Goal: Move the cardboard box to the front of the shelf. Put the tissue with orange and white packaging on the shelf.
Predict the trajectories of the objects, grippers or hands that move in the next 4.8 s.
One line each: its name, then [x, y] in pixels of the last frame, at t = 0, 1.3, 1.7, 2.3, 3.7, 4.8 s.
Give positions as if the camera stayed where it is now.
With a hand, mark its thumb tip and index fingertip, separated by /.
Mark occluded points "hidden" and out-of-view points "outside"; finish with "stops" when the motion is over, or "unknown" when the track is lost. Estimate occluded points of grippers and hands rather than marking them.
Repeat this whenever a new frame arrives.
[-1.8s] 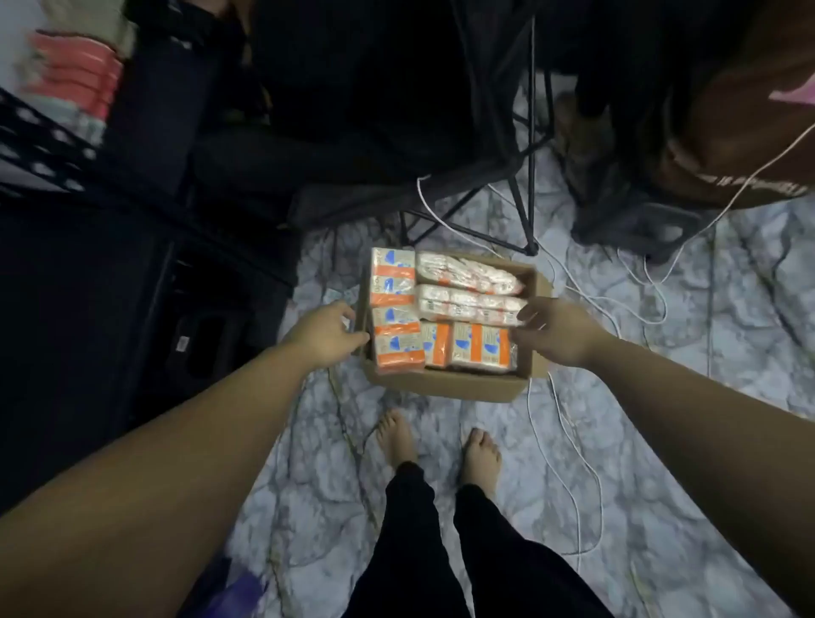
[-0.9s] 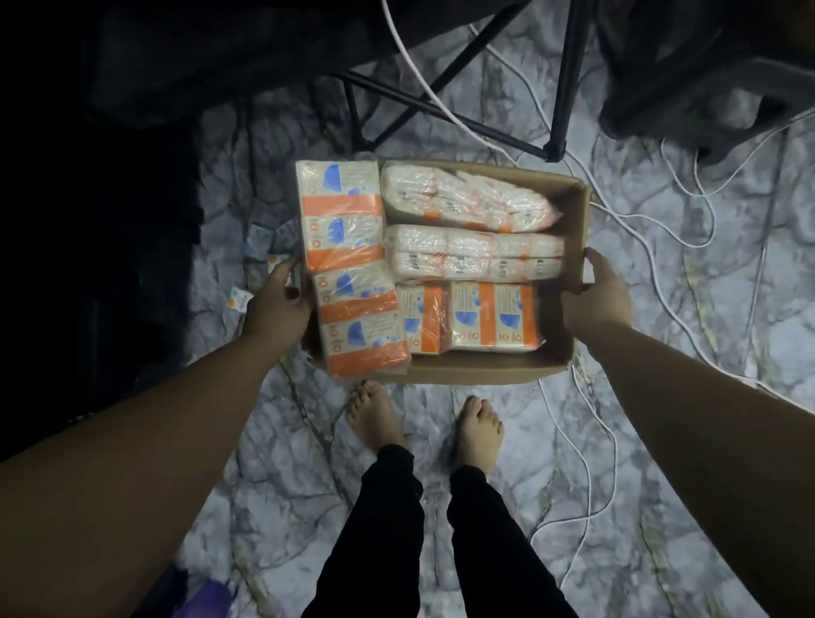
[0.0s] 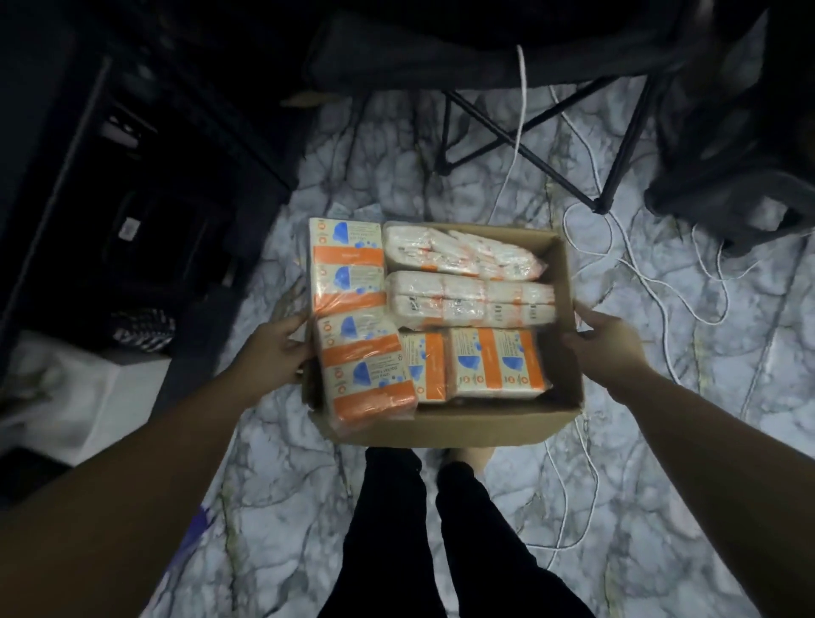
open cardboard box: [443, 334] [260, 408] [235, 422] [255, 421] [255, 421] hidden
orange and white tissue pack: [358, 319] [358, 319] [358, 319] [203, 496] hidden hidden
orange and white tissue pack: [471, 301] [471, 301] [471, 301] [256, 374] hidden hidden
right hand: [570, 330]/[569, 297] [254, 346]/[248, 326] [232, 366]/[226, 343] [212, 468]/[181, 425] unknown

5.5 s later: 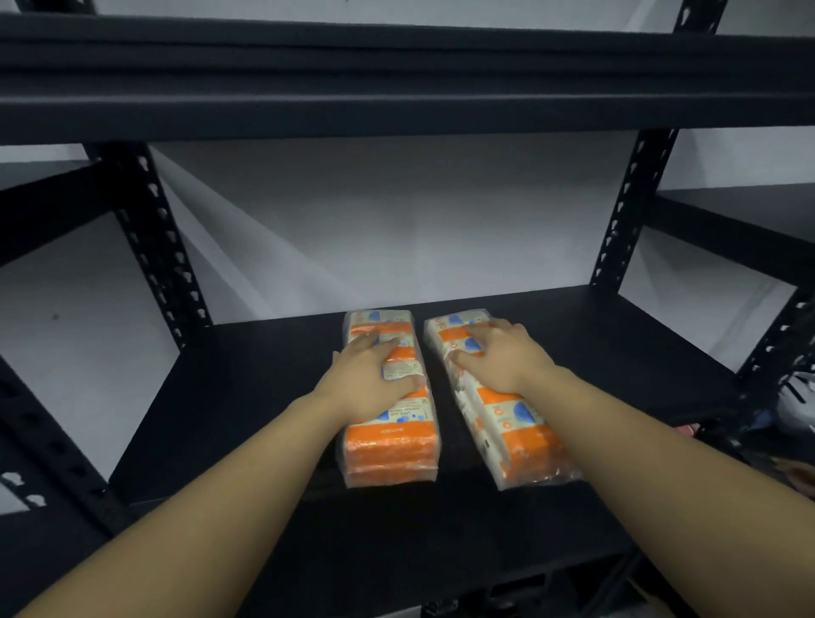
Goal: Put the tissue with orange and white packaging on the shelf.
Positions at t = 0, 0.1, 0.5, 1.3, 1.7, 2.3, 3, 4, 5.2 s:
orange and white tissue pack: [388, 392] [389, 383] [412, 362] stops
orange and white tissue pack: [494, 395] [498, 385] [529, 369] [569, 348] [563, 345] [571, 348] [572, 347] [611, 342] [619, 320]
left hand: [419, 373]/[398, 333] [419, 366]/[400, 329] [465, 350]/[442, 311] [541, 367]/[539, 307] [534, 360]/[527, 303] [519, 360]/[491, 298] [506, 359]/[488, 305] [554, 366]/[521, 337] [553, 364]/[521, 335]
right hand: [453, 349]/[468, 325] [454, 341]/[467, 321] [495, 353]/[491, 315] [595, 378]/[578, 318] [586, 376]/[570, 319] [563, 369]/[557, 317] [558, 363]/[557, 314] [584, 345]/[588, 305] [589, 313]/[597, 298]

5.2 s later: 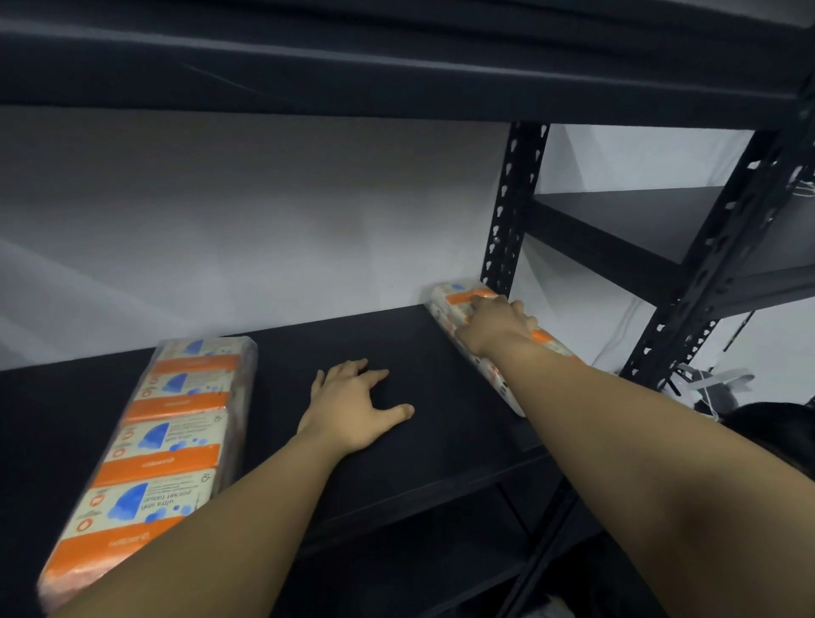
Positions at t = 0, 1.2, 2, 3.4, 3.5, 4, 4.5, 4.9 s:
orange and white tissue pack: [166, 440] [206, 451] [305, 432] [296, 420] [295, 422] [294, 415] [397, 324] [500, 294]
orange and white tissue pack: [494, 342] [504, 360] stops
left hand: [413, 404]/[386, 365] [275, 414]/[210, 364] [282, 485]/[274, 386] [205, 494]/[173, 418] [200, 505]/[170, 422] [184, 495]/[175, 417] [298, 340]/[270, 314] [422, 277]/[414, 265]
right hand: [464, 333]/[476, 314] [390, 393]/[406, 367] [368, 440]/[386, 358] [365, 456]/[376, 376] [372, 455]/[379, 382] [375, 450]/[378, 393] [477, 373]/[495, 337] [559, 348]/[584, 316]

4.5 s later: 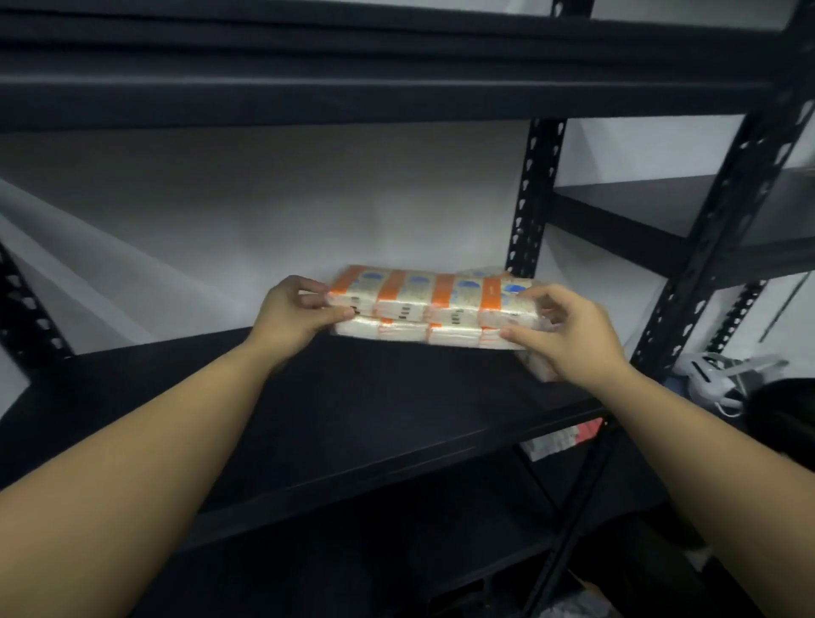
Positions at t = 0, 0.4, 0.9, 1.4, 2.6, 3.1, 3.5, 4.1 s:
orange and white tissue pack: [430, 306] [523, 278] [534, 289] stops
left hand: [350, 315]/[326, 294] [452, 263]/[444, 253] [472, 264]/[468, 252] [469, 265]/[464, 256] [496, 485]/[491, 430] outside outside outside
right hand: [503, 336]/[518, 305] [575, 314]/[597, 287] [566, 330]/[585, 302] [554, 340]/[575, 308] [538, 519]/[560, 496] outside outside outside

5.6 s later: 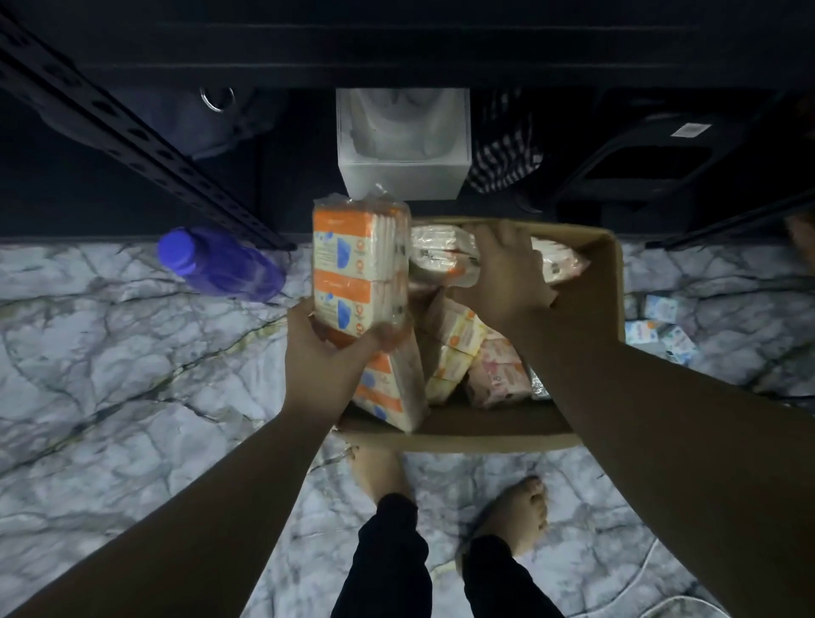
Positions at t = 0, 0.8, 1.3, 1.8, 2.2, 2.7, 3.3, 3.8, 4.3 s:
orange and white tissue pack: [367, 312] [395, 281] hidden hidden hidden hidden hidden hidden hidden
orange and white tissue pack: [494, 257] [571, 227] hidden hidden hidden hidden hidden hidden hidden
left hand: [388, 334]/[345, 308] [410, 334]/[336, 266] unknown
right hand: [450, 290]/[467, 232] [655, 253]/[702, 207] unknown

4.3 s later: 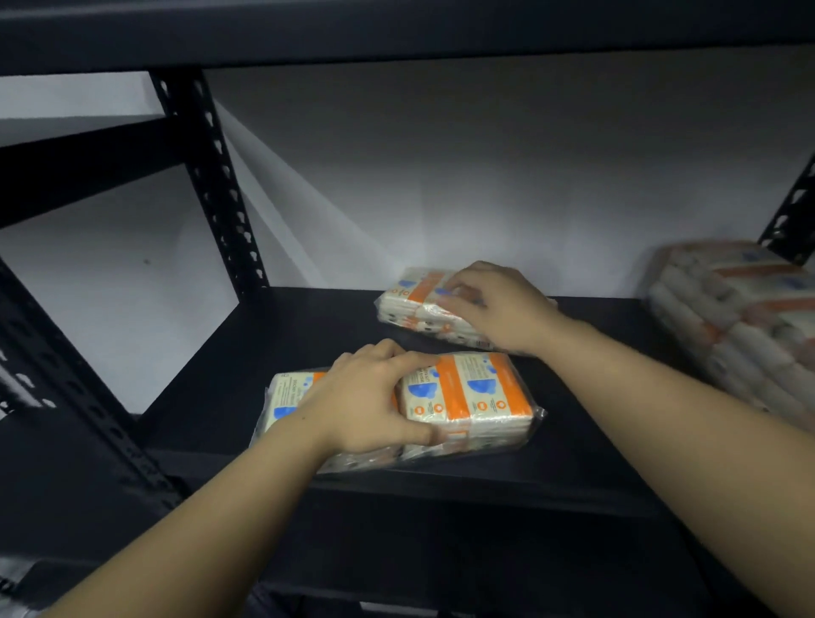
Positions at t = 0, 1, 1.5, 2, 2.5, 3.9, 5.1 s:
orange and white tissue pack: [397, 408] [476, 403] [473, 405] [472, 405] [471, 406] [709, 280] outside
left hand: [441, 430]/[443, 354] [426, 436]/[453, 358] [431, 437]/[458, 366] [410, 435]/[413, 347] [371, 421]/[366, 361] [556, 253]/[561, 235] [700, 217]/[704, 216]
right hand: [442, 297]/[441, 290] [525, 449]/[489, 374] [516, 454]/[486, 376] [524, 445]/[501, 357] [567, 451]/[572, 378] outside outside

